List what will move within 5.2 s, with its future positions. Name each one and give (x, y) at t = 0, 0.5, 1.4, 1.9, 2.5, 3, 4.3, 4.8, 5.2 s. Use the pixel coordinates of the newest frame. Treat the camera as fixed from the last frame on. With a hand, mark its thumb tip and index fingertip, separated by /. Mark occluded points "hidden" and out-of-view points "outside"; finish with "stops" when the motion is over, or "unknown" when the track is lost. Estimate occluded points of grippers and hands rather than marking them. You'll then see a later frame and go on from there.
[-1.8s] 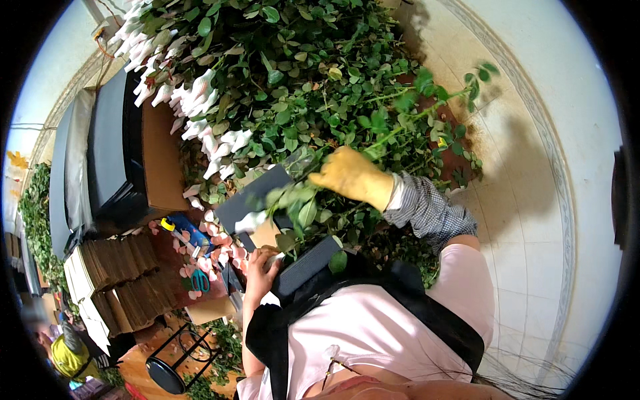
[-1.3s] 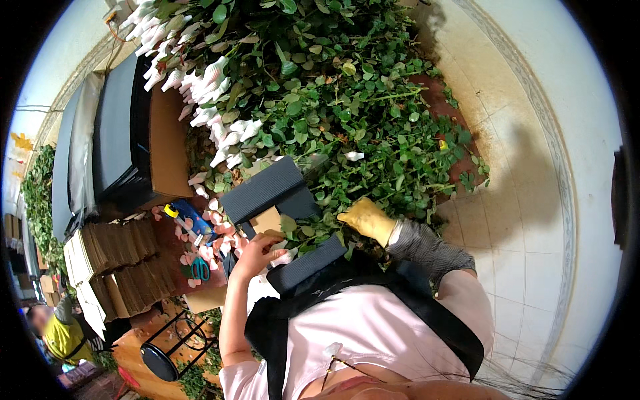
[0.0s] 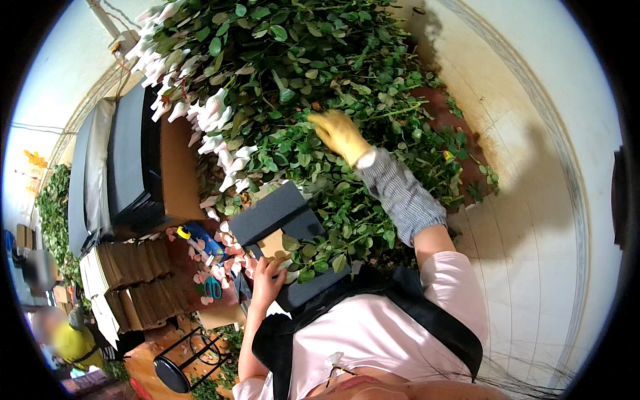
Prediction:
long-stemmed rose with white net sleeve: hidden hidden (315, 120) (316, 94) (327, 153) hidden hidden hidden hidden
pair of leafy roses with white net sleeves: hidden hidden hidden hidden hidden (319, 119) (340, 155) (332, 123) (347, 162)
right hand: (320, 130)/(311, 120) (322, 120)/(322, 118) (329, 120)/(324, 109) (347, 88)/(341, 74) (333, 151)/(330, 135) (324, 111)/(319, 104) (349, 166)/(341, 151) (346, 118)/(334, 104) (386, 151)/(370, 142)

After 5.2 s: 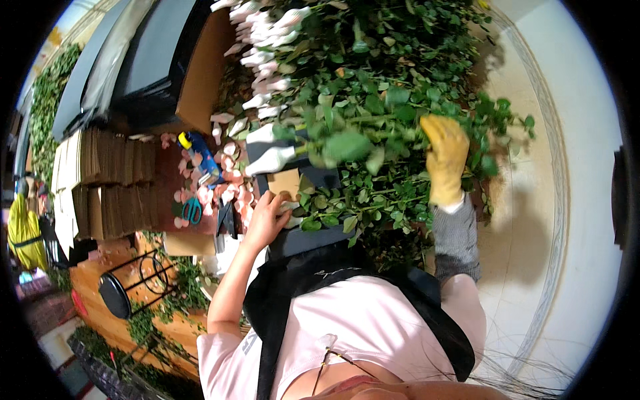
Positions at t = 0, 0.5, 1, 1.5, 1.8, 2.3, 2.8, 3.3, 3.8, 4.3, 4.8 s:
pair of leafy roses with white net sleeves: (390, 130) (369, 179) (366, 189) (356, 179) (356, 179) (356, 179) (356, 179) (356, 179) (356, 179) hidden hidden
long-stemmed rose with white net sleeve: hidden hidden hidden hidden hidden hidden (371, 78) (387, 55) (400, 102) (361, 163) (377, 174)
left hand: (288, 213)/(287, 199) (289, 211)/(286, 200) (284, 211)/(281, 188) (285, 208)/(280, 187) (288, 210)/(281, 186) (287, 210)/(281, 189) (284, 211)/(277, 189) (290, 210)/(283, 188) (296, 206)/(285, 184) (300, 206)/(287, 188) (302, 205)/(290, 188)
right hand: (431, 136)/(424, 122) (387, 184)/(387, 167) (365, 186)/(371, 184) (384, 155)/(384, 147) (376, 118)/(376, 103) (390, 103)/(387, 95) (373, 79)/(372, 70) (405, 55)/(401, 46) (453, 120)/(447, 105) (394, 172)/(392, 153) (411, 188)/(409, 183)

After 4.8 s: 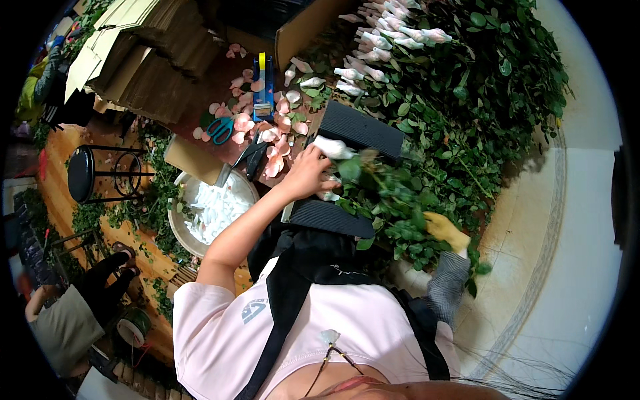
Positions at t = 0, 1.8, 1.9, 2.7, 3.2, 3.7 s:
long-stemmed rose with white net sleeve: (402, 195) (387, 180) (386, 185) (383, 183) (397, 178) (397, 178)
left hand: (335, 185)/(331, 164) (329, 179)/(333, 161) (329, 180)/(331, 162) (330, 186)/(330, 166) (310, 181)/(307, 165) (318, 184)/(308, 186)
right hand: (424, 221)/(422, 217) (386, 200)/(387, 183) (385, 200)/(386, 184) (377, 193)/(379, 178) (400, 206)/(404, 175) (330, 198)/(336, 191)

